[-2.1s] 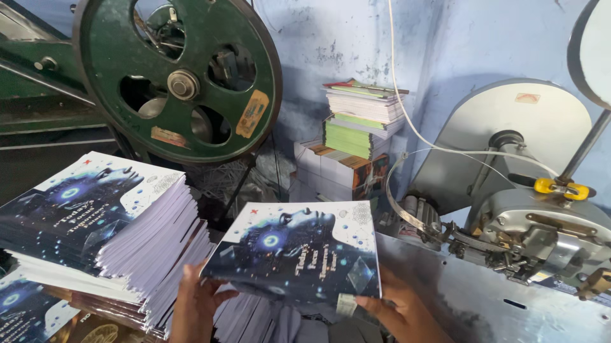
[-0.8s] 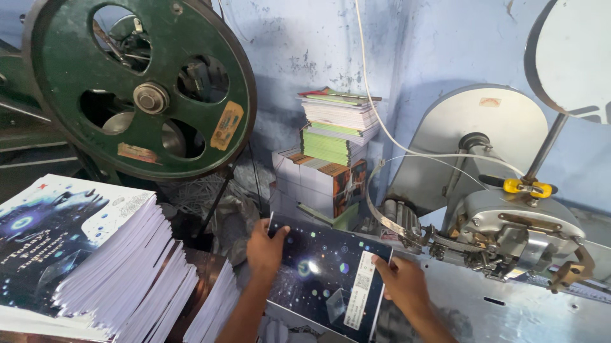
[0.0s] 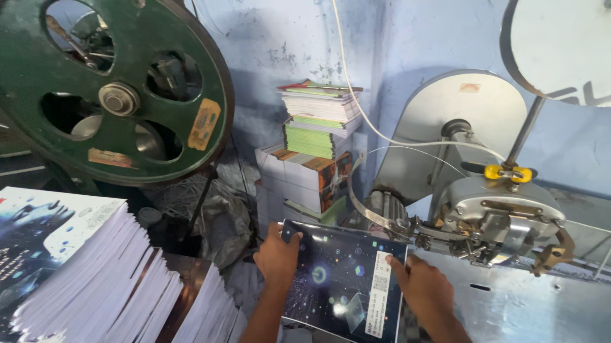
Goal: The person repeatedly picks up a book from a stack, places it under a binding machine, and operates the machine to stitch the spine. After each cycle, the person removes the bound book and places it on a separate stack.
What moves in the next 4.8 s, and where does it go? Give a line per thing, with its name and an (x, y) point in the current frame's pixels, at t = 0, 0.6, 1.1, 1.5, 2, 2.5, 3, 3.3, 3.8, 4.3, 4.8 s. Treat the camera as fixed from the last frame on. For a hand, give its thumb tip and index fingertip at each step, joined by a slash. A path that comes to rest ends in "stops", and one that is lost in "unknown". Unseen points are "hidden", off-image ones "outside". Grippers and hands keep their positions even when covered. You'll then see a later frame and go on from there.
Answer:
dark blue notebook with futuristic face cover: (341, 282) (364, 286) (394, 291) (404, 294) (417, 297) (428, 300) (431, 301) (431, 301) (431, 304) (434, 304) (445, 310)
left hand: (300, 235)/(281, 228) (320, 238)/(302, 232) (345, 246)/(336, 236) (352, 250)/(341, 232) (365, 252)/(356, 233) (376, 254)/(366, 234) (382, 252)/(368, 230) (384, 255)/(369, 231) (382, 256)/(366, 231) (381, 263)/(375, 240) (391, 268)/(387, 246)
right hand: (390, 260)/(408, 277) (416, 265)/(435, 285) (449, 272)/(466, 299) (457, 275)/(473, 299) (472, 278)/(491, 307) (484, 283)/(500, 260) (493, 282)/(504, 261) (494, 280)/(504, 258) (495, 283)/(502, 261) (497, 282)/(505, 261) (506, 283)/(506, 260)

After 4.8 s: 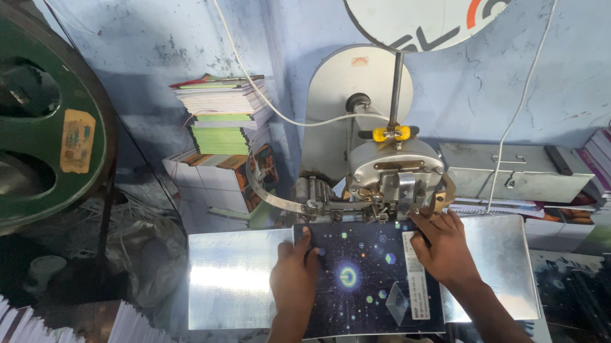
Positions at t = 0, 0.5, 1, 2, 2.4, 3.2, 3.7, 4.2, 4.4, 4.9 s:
dark blue notebook with futuristic face cover: (369, 278) (391, 278) (405, 276) (409, 277) stops
left hand: (315, 252)/(307, 231) (336, 251)/(327, 229) (349, 249)/(339, 228) (354, 250)/(343, 230) stops
right hand: (416, 237)/(413, 216) (398, 238)/(406, 215) (411, 237)/(422, 215) (415, 237)/(428, 219) (418, 236)/(431, 220) (417, 234)/(426, 216) stops

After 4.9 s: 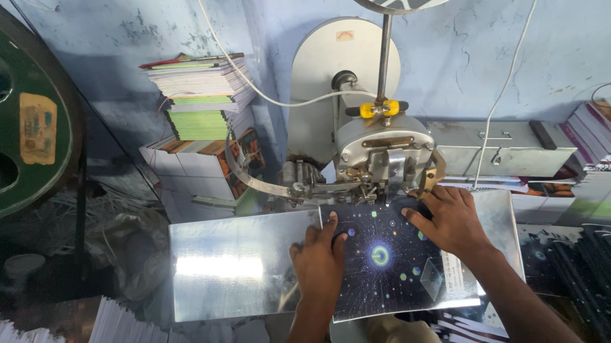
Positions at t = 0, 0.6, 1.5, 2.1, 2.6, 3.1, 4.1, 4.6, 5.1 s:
dark blue notebook with futuristic face cover: (401, 256) (403, 255) (433, 252) (440, 253) (444, 253) stops
left hand: (344, 236)/(333, 217) (344, 237)/(335, 217) (366, 237)/(363, 215) (369, 236)/(369, 215) (372, 238)/(370, 219) (373, 237)/(371, 218) (375, 239)/(373, 219) (374, 239)/(372, 219) (376, 240)/(377, 219)
right hand: (407, 214)/(417, 194) (409, 214)/(418, 195) (389, 223)/(397, 197) (397, 224)/(401, 196) (399, 224)/(401, 196) (400, 224)/(403, 196) (404, 223)/(405, 196) (442, 235)/(439, 193) (448, 225)/(446, 191)

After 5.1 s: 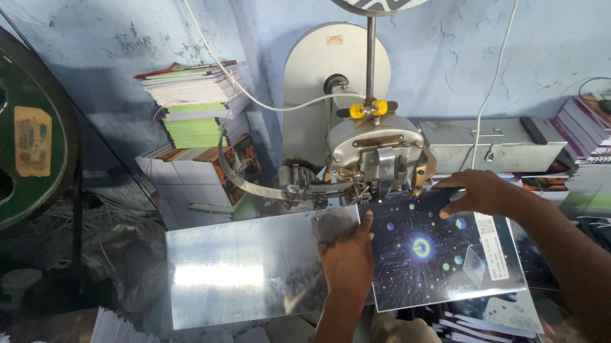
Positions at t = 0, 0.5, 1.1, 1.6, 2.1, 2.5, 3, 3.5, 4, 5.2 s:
dark blue notebook with futuristic face cover: (442, 248) (475, 238) (517, 216) (572, 160) (536, 182) (510, 196) (515, 216) (503, 212) (499, 212) (500, 221)
left hand: (370, 237)/(370, 216) (370, 237)/(370, 215) (369, 238)/(368, 216) (368, 241)/(368, 214) (368, 245)/(369, 216) (370, 243)/(369, 217) (375, 247)/(368, 216) (412, 251)/(407, 237) (454, 217)/(462, 234) (448, 220)/(460, 232)
right hand: (441, 220)/(438, 186) (492, 198)/(492, 190) (570, 190)/(572, 182) outside (581, 200)/(597, 206) (541, 227)/(524, 205) (479, 237)/(476, 210) (468, 236)/(467, 213) (459, 240)/(465, 215) (516, 275)/(518, 251)

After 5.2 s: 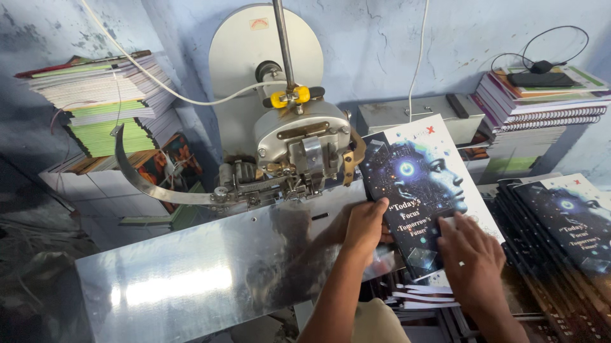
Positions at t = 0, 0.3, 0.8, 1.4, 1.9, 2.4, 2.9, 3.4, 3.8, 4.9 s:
dark blue notebook with futuristic face cover: (427, 195) (429, 196) (436, 198) (504, 196) (505, 230) (469, 247) (466, 240) (429, 279) stops
left hand: (383, 200)/(395, 210) (384, 202)/(395, 212) (383, 202)/(394, 214) (391, 206)/(395, 209) stops
right hand: (444, 243)/(444, 221) (463, 246)/(472, 227) (476, 244)/(461, 242) (542, 259)/(539, 249) (529, 283)/(526, 277) (466, 292)/(473, 288) (452, 285)/(466, 279) (452, 288)/(463, 272) (478, 268)/(483, 271) (407, 190)/(407, 165)

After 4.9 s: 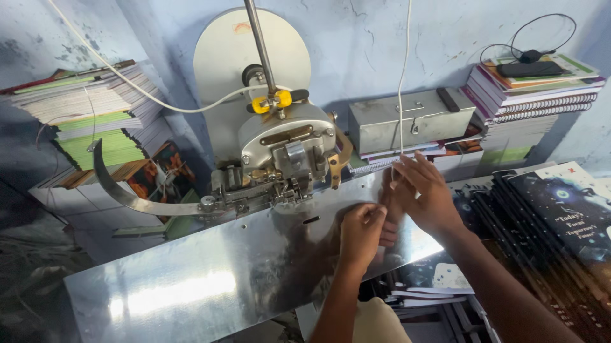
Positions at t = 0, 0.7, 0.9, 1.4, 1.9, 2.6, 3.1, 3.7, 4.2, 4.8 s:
left hand: (384, 208)/(388, 210) (367, 221)/(369, 219) (343, 224)/(332, 229) (290, 239)/(268, 244) (253, 255)/(218, 234) (228, 260)/(215, 234) (229, 260)/(213, 233) (227, 262)/(212, 234) (199, 277)/(190, 250) outside
right hand: (399, 188)/(398, 162) (380, 188)/(389, 162) (380, 188)/(389, 162) (381, 186)/(390, 161) (379, 189)/(392, 159) (305, 235)/(299, 206) (263, 252)/(256, 223) (248, 251)/(255, 235) (247, 251)/(258, 236) (248, 251)/(260, 238)

